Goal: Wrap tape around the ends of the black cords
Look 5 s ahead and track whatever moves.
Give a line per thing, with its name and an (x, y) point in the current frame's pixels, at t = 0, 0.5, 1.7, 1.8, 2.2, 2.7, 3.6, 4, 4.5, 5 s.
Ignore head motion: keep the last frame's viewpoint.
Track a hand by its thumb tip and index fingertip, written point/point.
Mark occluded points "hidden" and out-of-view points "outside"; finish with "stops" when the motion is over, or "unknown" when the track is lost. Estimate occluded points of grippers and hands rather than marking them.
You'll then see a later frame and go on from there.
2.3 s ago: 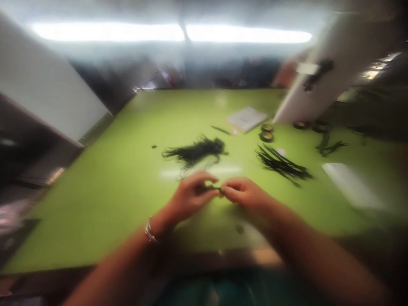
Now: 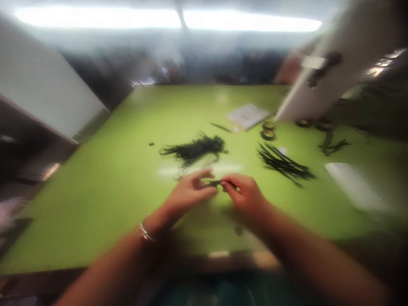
black tape roll: (203, 185) (205, 198) hidden hidden (224, 219) (212, 208) (206, 188) (206, 187) (210, 197) (204, 194)
black cord: (219, 183) (218, 184) hidden hidden (281, 161) hidden hidden hidden hidden hidden
black cord: hidden hidden hidden hidden hidden (202, 168) (199, 174) (195, 176) (195, 176) (204, 174)
left hand: (217, 190)/(215, 171) (216, 184)/(216, 189) unknown

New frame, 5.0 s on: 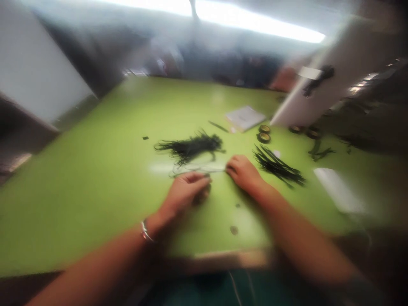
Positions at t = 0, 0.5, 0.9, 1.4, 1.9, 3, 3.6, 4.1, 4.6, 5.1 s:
black tape roll: (202, 193) (202, 194) (203, 195) (203, 192) (203, 195) (208, 194) (198, 197) (201, 183) (198, 188) (205, 184)
black cord: (200, 173) (192, 174) (192, 176) (191, 176) (190, 175) (194, 177) (190, 179) (202, 183) (201, 182) (206, 187)
left hand: (213, 178)/(211, 182) (213, 180)/(210, 182) (215, 181)/(211, 183) (211, 177)/(210, 187) (209, 174)/(207, 185) (211, 179)/(212, 186) (211, 178)/(207, 186) (216, 187)/(217, 181) (212, 181)/(207, 188) (217, 191)/(221, 174)
right hand: (228, 169)/(227, 171) (218, 179)/(215, 182) (218, 178)/(214, 181) (215, 181)/(213, 180) (216, 181)/(209, 182) (220, 179)/(216, 181) (217, 183)/(214, 182) (221, 180)/(220, 185) (217, 185)/(214, 183) (220, 183)/(224, 190)

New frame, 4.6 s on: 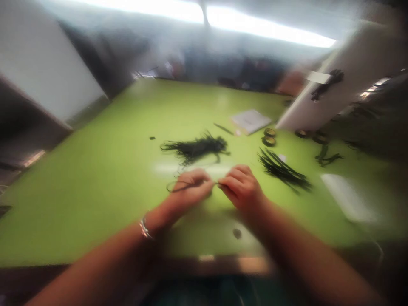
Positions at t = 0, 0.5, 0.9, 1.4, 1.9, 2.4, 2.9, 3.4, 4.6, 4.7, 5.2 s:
black tape roll: (203, 189) (209, 185) (206, 196) (202, 195) (205, 185) (199, 184) (206, 192) (205, 194) (205, 197) (205, 199) (204, 193)
black cord: (205, 183) (210, 188) (215, 182) (214, 181) (215, 183) (215, 182) (216, 182) (218, 180) (218, 186) stops
left hand: (216, 182)/(211, 189) (221, 193)/(225, 176) (218, 187)/(220, 188) (216, 182)/(214, 189) (219, 188)/(220, 187) (216, 182)/(213, 190) (220, 185)/(217, 187) (212, 181)/(210, 185) (218, 183)/(215, 191) (219, 184)/(215, 192) (218, 189)/(218, 190)
right hand: (221, 187)/(219, 184) (224, 184)/(228, 192) (231, 181)/(230, 182) (226, 182)/(226, 183) (226, 182)/(223, 186) (222, 185)/(220, 181) (223, 180)/(226, 190) (226, 183)/(227, 194) (227, 185)/(228, 195) (227, 186)/(227, 194) (221, 188)/(223, 195)

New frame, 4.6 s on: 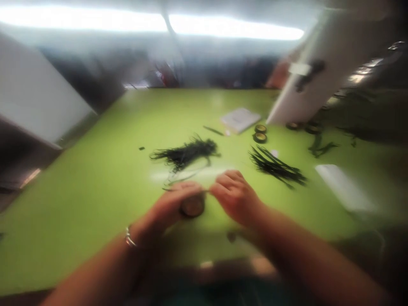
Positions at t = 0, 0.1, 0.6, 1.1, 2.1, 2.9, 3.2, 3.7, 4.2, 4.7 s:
black tape roll: (193, 205) (193, 207) (192, 201) (195, 200) (193, 206) (189, 194) (192, 202) (194, 197) (193, 203) (192, 197)
black cord: (205, 191) (206, 193) (207, 192) (207, 184) (208, 188) (210, 191) (209, 185) (208, 192) (211, 185) (207, 192)
left hand: (205, 189)/(203, 197) (205, 189)/(204, 198) (206, 194)/(207, 195) (205, 195)/(209, 190) (205, 186)/(205, 196) (208, 194)/(209, 193) (205, 186)/(204, 194) stops
right hand: (214, 190)/(217, 200) (214, 191)/(215, 199) (211, 193)/(213, 200) (222, 179)/(218, 180) (216, 187)/(212, 188) (212, 191)/(212, 194) (218, 183)/(213, 186) (211, 193)/(212, 200) (218, 186)/(213, 186) (210, 192)/(210, 196)

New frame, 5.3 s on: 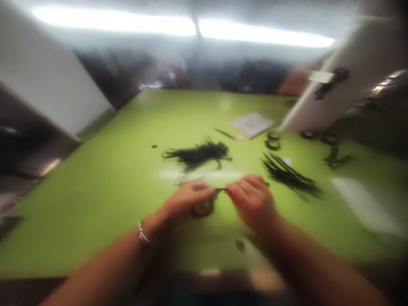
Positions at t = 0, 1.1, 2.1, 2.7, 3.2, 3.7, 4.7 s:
black tape roll: (203, 206) (205, 208) (204, 196) (208, 208) hidden hidden (202, 196)
black cord: (223, 190) (220, 193) (219, 190) (223, 202) (262, 227) (320, 262) (215, 190)
left hand: (216, 189)/(214, 198) (219, 188)/(217, 201) (220, 194)/(223, 194) (222, 203)/(219, 208) unknown
right hand: (230, 190)/(227, 191) (225, 195)/(223, 198) (224, 191)/(229, 204) (224, 204)/(228, 215) unknown

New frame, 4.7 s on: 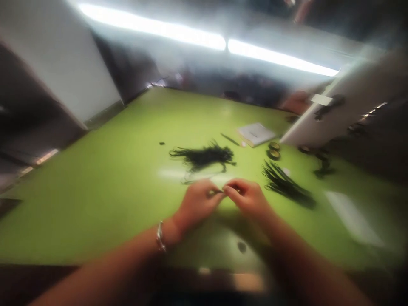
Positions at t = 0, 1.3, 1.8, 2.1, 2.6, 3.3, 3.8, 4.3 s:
black cord: (201, 178) (204, 176) (216, 173) (204, 181) (206, 181) (204, 180) (206, 181) (203, 184)
left hand: (226, 191)/(223, 196) (224, 185)/(221, 193) (222, 185)/(219, 192) (222, 185)/(218, 193) (223, 185)/(220, 191) (219, 179)/(215, 199) (222, 182)/(218, 191) (222, 181)/(217, 199)
right hand: (225, 189)/(225, 194) (224, 174)/(220, 173) (228, 180)/(227, 184) (226, 185)/(223, 187) (226, 185)/(224, 190) (225, 190)/(220, 190) (239, 176)/(233, 174) (229, 187)/(225, 193)

